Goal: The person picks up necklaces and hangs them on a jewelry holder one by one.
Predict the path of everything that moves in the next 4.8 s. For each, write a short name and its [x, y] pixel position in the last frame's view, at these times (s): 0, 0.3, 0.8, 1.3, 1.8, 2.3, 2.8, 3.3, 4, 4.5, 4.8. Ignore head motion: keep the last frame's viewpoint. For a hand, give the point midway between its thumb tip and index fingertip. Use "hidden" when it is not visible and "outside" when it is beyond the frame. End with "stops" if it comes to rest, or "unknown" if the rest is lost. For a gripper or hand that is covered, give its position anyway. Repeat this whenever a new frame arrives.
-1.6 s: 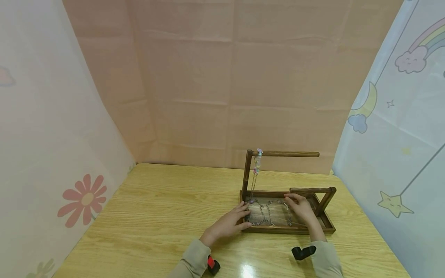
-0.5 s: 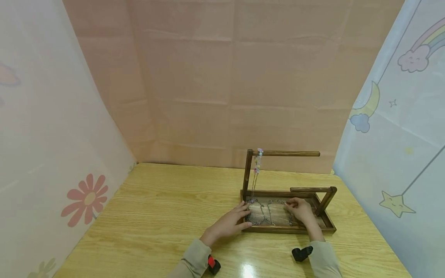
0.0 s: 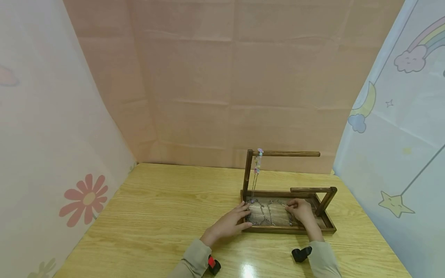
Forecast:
chain necklace with white beads and dark charm: [290, 214] [290, 214] [290, 214] [290, 213] [289, 211] [284, 205] [282, 203] [283, 204] [282, 205] [281, 206] [278, 206]
right hand: [293, 210] [293, 209] [294, 209] [294, 207] [291, 200] [288, 199] [289, 197] [287, 198] stops

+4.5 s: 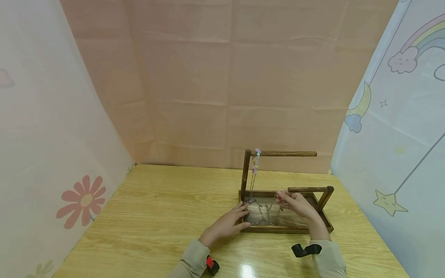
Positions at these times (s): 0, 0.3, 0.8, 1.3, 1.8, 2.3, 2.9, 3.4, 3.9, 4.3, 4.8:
chain necklace with white beads and dark charm: [279, 205] [276, 205] [272, 206] [268, 204] [268, 202] [270, 198] [272, 192] [273, 185] [277, 180] [285, 175] [290, 175]
right hand: [282, 198] [281, 198] [278, 198] [275, 197] [275, 196] [277, 190] [280, 182] [281, 175] [286, 169] [294, 163] [300, 162]

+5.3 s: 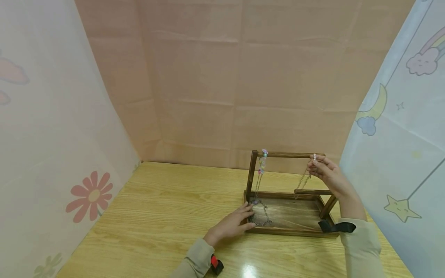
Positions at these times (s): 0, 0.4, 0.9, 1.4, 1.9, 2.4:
chain necklace with white beads and dark charm: [306, 176] [312, 175] [317, 174] [322, 173] [321, 170] [317, 169]
right hand: [317, 162] [323, 161] [329, 160] [333, 157] [333, 155] [328, 153]

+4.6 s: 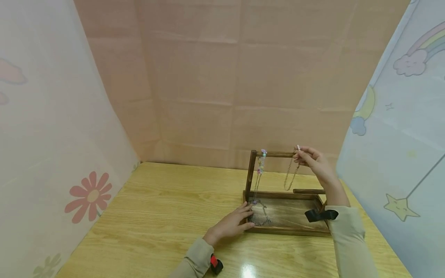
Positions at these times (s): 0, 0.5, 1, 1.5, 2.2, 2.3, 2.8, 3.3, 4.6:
chain necklace with white beads and dark charm: [292, 168] [287, 169] [283, 171] stops
right hand: [302, 151] [298, 153] [295, 157] [294, 161] [293, 164] [293, 164] [292, 168] [290, 172] [278, 193]

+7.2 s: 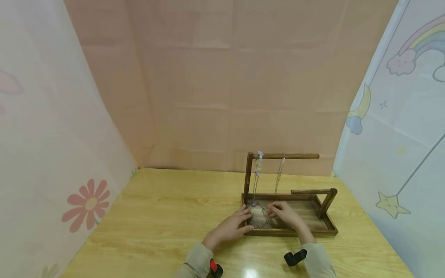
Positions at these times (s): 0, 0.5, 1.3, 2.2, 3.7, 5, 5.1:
silver chain necklace with pale pendant: [264, 219] [264, 219] [263, 218] [263, 218] [262, 212] [262, 206] [263, 204]
right hand: [272, 209] [270, 216] [268, 221] [268, 214] [269, 200] [272, 187] [273, 186]

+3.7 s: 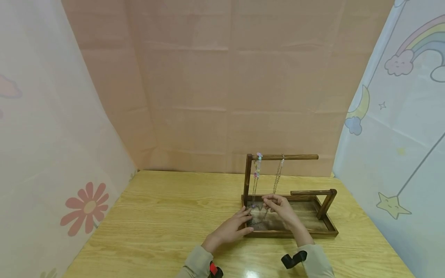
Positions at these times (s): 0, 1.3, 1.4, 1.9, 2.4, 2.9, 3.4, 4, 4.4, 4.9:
silver chain necklace with pale pendant: [262, 214] [261, 208] [263, 206] [266, 200] [271, 194] [277, 192] [282, 188] [293, 184] [296, 184] [299, 183]
right hand: [268, 201] [272, 189] [272, 187] [278, 181] [283, 176] [290, 171] [297, 166] [306, 162] [309, 162] [312, 161]

